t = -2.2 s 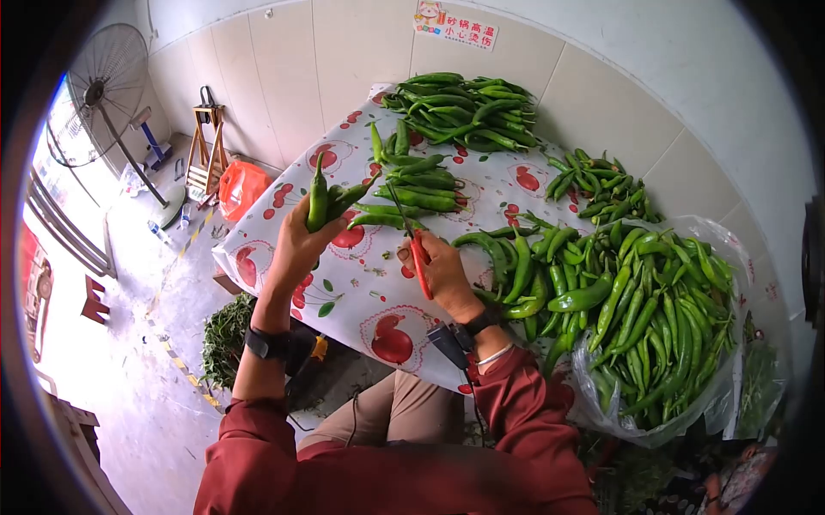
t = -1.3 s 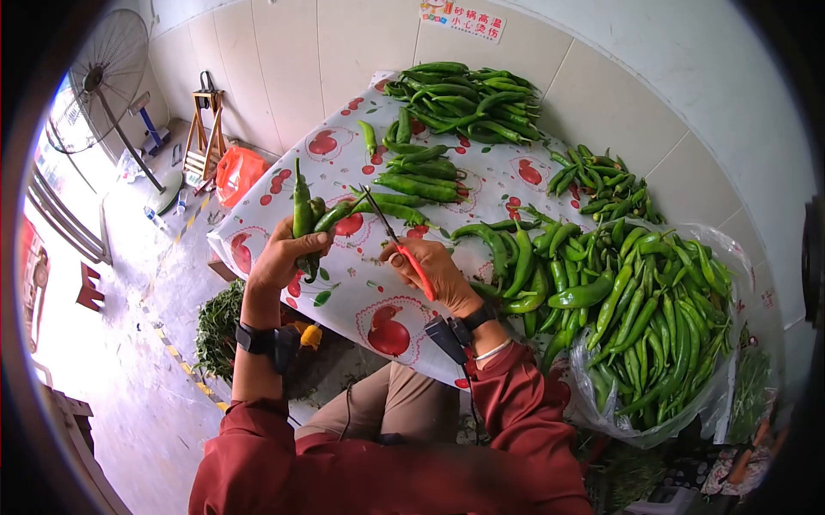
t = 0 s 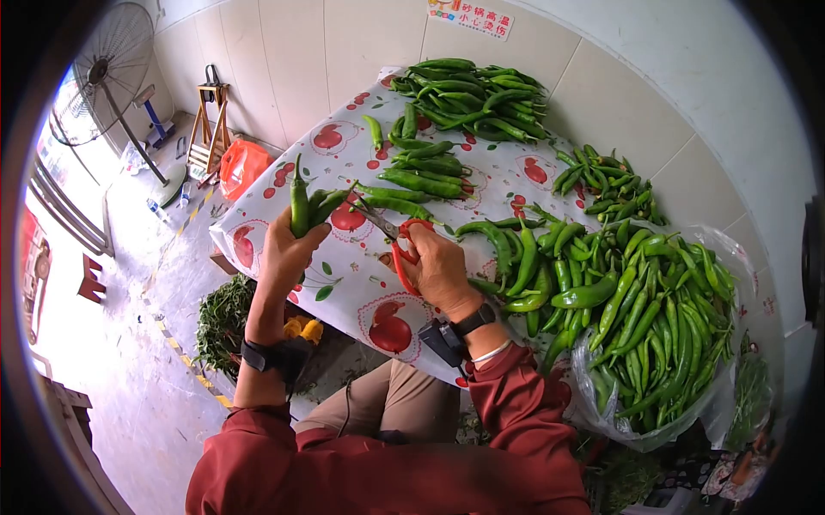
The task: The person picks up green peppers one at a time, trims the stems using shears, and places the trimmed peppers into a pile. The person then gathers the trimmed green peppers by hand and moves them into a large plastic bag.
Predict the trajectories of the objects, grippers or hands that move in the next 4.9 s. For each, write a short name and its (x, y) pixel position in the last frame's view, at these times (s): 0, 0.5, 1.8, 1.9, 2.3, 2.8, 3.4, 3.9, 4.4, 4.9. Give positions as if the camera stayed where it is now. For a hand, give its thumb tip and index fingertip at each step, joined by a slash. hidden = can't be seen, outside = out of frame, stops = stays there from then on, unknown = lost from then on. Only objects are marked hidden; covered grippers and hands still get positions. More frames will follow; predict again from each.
red-handled shears: (393, 241) (395, 239) (399, 254) (397, 257) (408, 244) (423, 227) (449, 214) (428, 221) (404, 239) (400, 245)
bunch of green peppers: (309, 211) (323, 217) (494, 186) (535, 202) (616, 272) stops
pair of green peppers: (396, 201) (396, 201) (396, 201) (396, 201) (396, 201) (396, 201) (412, 205) (355, 204) (333, 212) (329, 215)
left hand: (326, 226)/(322, 213) (340, 236)/(332, 218) (528, 194)/(526, 196) (574, 211)/(569, 213) (637, 252)/(637, 250) (489, 102)/(499, 86) (393, 216)/(408, 189) (372, 200)/(375, 198) (349, 212)/(360, 203) (343, 221)/(356, 215)
right hand: (383, 257)/(409, 243) (386, 256)/(410, 238) (395, 248)/(411, 245) (396, 252)/(412, 249) (429, 268)/(427, 256) (415, 229)/(428, 236) (438, 214)/(440, 227) (413, 226)/(423, 235) (390, 253)/(404, 242) (388, 260)/(394, 265)

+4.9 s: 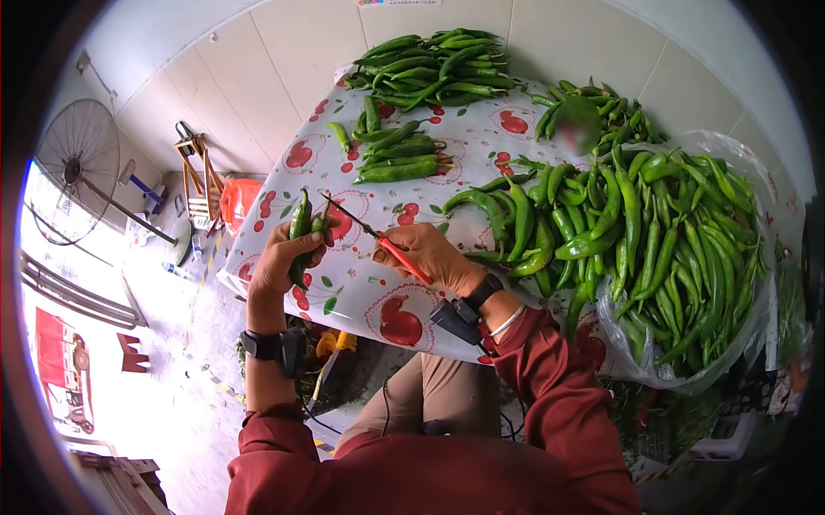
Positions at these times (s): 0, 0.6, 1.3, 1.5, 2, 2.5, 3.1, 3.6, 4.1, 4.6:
red-handled shears: (382, 241) (376, 237) (382, 230) (382, 232) (377, 234) hidden hidden (412, 199) stops
pair of green peppers: (305, 234) (295, 227) (312, 224) (312, 226) (313, 193) (593, 166) (665, 216) stops
left hand: (319, 236)/(334, 225) (310, 231)/(313, 222) (324, 232)/(318, 223) (320, 235)/(316, 226) (322, 177)/(332, 164) (621, 136)/(619, 147) (616, 158)/(610, 149) (363, 181)/(362, 148) (414, 187)/(412, 119) (404, 197)/(406, 139)
right hand: (372, 260)/(383, 262) (372, 258)/(382, 244) (377, 247)/(395, 235) (376, 247)/(398, 243) (377, 247)/(397, 244) (375, 248)/(387, 243) (377, 243)/(379, 229) (400, 208)/(415, 218) stops

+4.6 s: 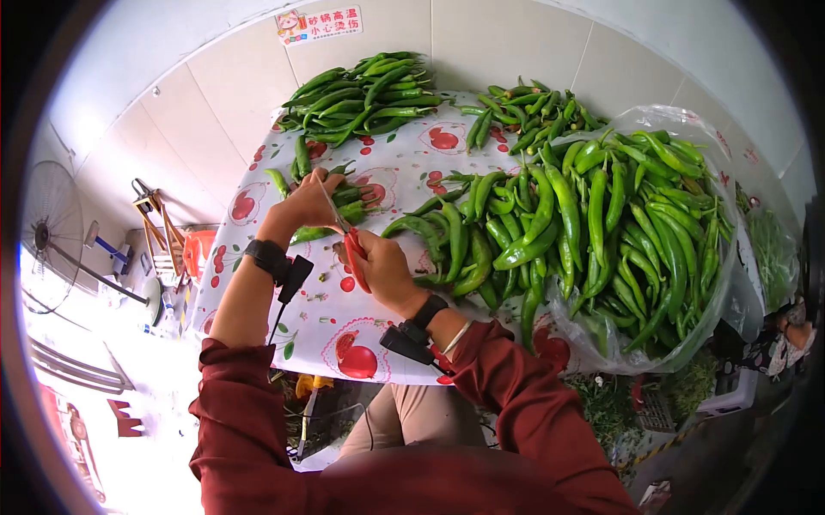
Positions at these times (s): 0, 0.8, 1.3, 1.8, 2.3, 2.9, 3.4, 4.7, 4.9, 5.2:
red-handled shears: (348, 237) (347, 238) (348, 238) (349, 239) (347, 238) (349, 237) (330, 254) (330, 253) (321, 263) (326, 259)
bunch of large green peppers: (335, 216) (315, 245) (308, 252) (310, 252) (310, 251) (299, 251) (268, 271) (277, 275) (275, 276) (284, 278)
slender green pepper: hidden (310, 197) (282, 219) (265, 227) stops
left hand: (343, 234)/(338, 176) (331, 256)/(318, 202) (314, 270)/(300, 227) (314, 269)/(306, 240) (307, 271)/(304, 242) (304, 264)/(295, 246) (282, 260)/(289, 269) (293, 274)/(295, 289) (289, 275)/(291, 289) (302, 281)/(301, 294)
right hand: (339, 247)/(352, 254) (341, 249)/(352, 255) (337, 249)/(348, 255) (336, 250)/(345, 256) (337, 249)/(345, 257) (336, 249)/(346, 260) (322, 274)/(343, 256) (329, 270)/(344, 253) (320, 279)/(336, 255) (321, 273)/(339, 250)

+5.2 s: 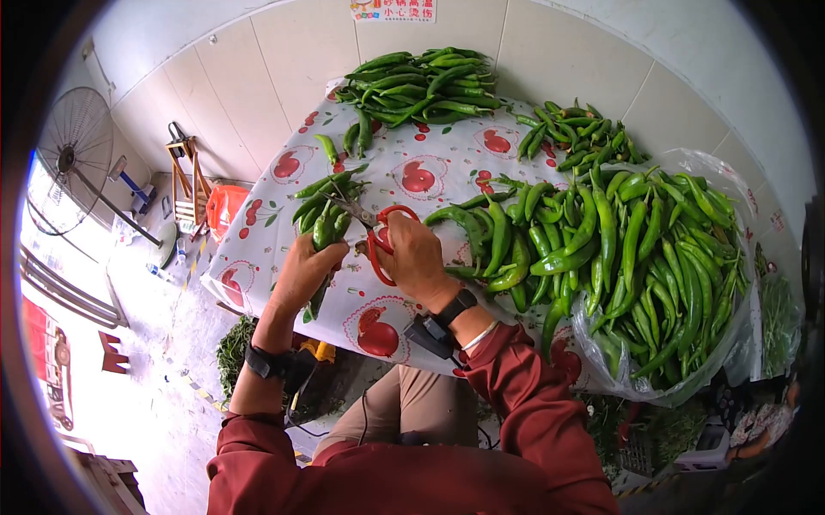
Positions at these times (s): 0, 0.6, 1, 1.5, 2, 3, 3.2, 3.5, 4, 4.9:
red-handled shears: (371, 230) (374, 231) (375, 241) hidden hidden (383, 222) stops
bunch of large green peppers: (325, 241) (317, 237) (358, 214) (571, 199) (571, 212) stops
small bunch of green peppers: hidden hidden hidden hidden hidden (332, 186) (330, 188) (324, 194) (318, 201) (319, 202)
left hand: (344, 247)/(339, 260) (330, 240)/(334, 247) (369, 164)/(388, 181) (586, 160)/(590, 171) (552, 195)/(564, 177) (343, 219)/(338, 190) (340, 220)/(337, 195) (317, 221)/(317, 202) (314, 215)/(302, 202) (321, 215)/(309, 205)
right hand: (364, 243)/(385, 224) (370, 240)/(388, 238) (369, 248)/(388, 238) (376, 242)/(373, 241) (372, 243)/(375, 221) (377, 231)/(396, 236) (375, 231)/(392, 234) (374, 233)/(392, 235) (374, 233)/(391, 234) (367, 239)/(394, 218)

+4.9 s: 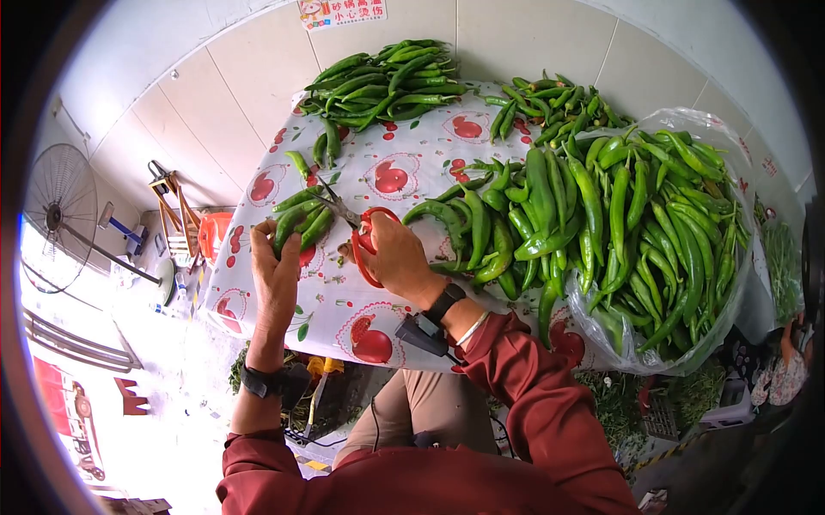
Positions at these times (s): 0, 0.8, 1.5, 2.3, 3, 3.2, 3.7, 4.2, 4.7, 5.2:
red-handled shears: (357, 227) (356, 233) (369, 267) (363, 221) (357, 227) stops
small bunch of green peppers: (291, 221) (291, 207) (623, 200) stops
bunch of dark green peppers: (316, 228) (316, 228) (316, 228) (312, 219) (298, 223) (297, 227) (314, 239) (305, 240) (289, 242) (293, 242)
left hand: (294, 235)/(282, 226) (286, 218)/(288, 212) (532, 138)/(525, 87) (314, 242)/(302, 209) (305, 245)/(280, 220) (303, 247)/(278, 219) (318, 259)/(298, 230) (310, 261)/(289, 231) (291, 261)/(270, 233) (290, 264)/(274, 237)

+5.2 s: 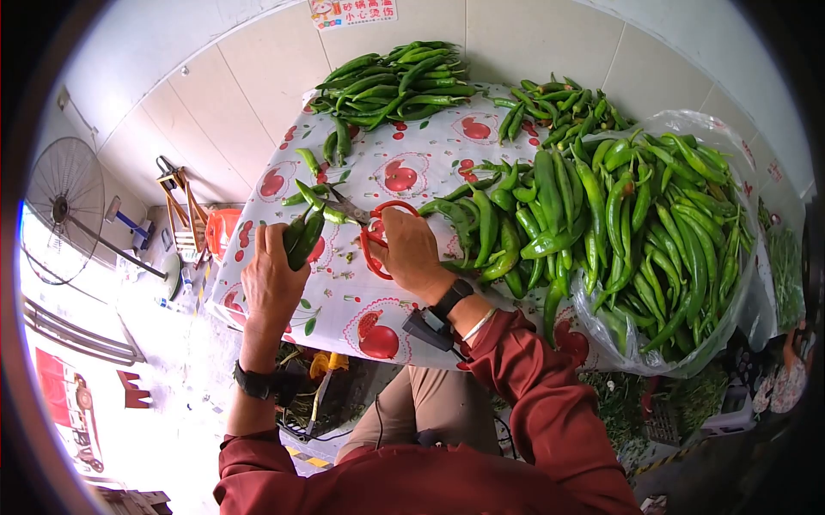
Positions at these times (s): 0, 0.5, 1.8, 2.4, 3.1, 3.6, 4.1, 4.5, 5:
red-handled shears: (365, 223) (366, 223) (375, 213) (363, 225) (364, 228) (368, 223) (372, 219) (375, 217) (379, 213)
bunch of dark green peppers: (303, 237) (305, 237) (321, 206) (302, 230) (314, 240) (310, 200) (577, 170) (588, 179) (588, 179)
left hand: (299, 258)/(285, 231) (297, 259)/(286, 229) (320, 224)/(316, 197) (313, 252)/(306, 234) (326, 265)/(321, 247) (314, 195)/(324, 184) (581, 125)/(584, 136) (577, 158)/(574, 147) (304, 176)/(307, 161)
right hand: (362, 242)/(384, 226) (362, 242)/(382, 225) (367, 228)/(386, 230) (356, 245)/(379, 226) (358, 244)/(381, 232) (363, 238)/(383, 226) (370, 251)/(378, 242) (365, 241)/(370, 232) (372, 228)/(391, 224)

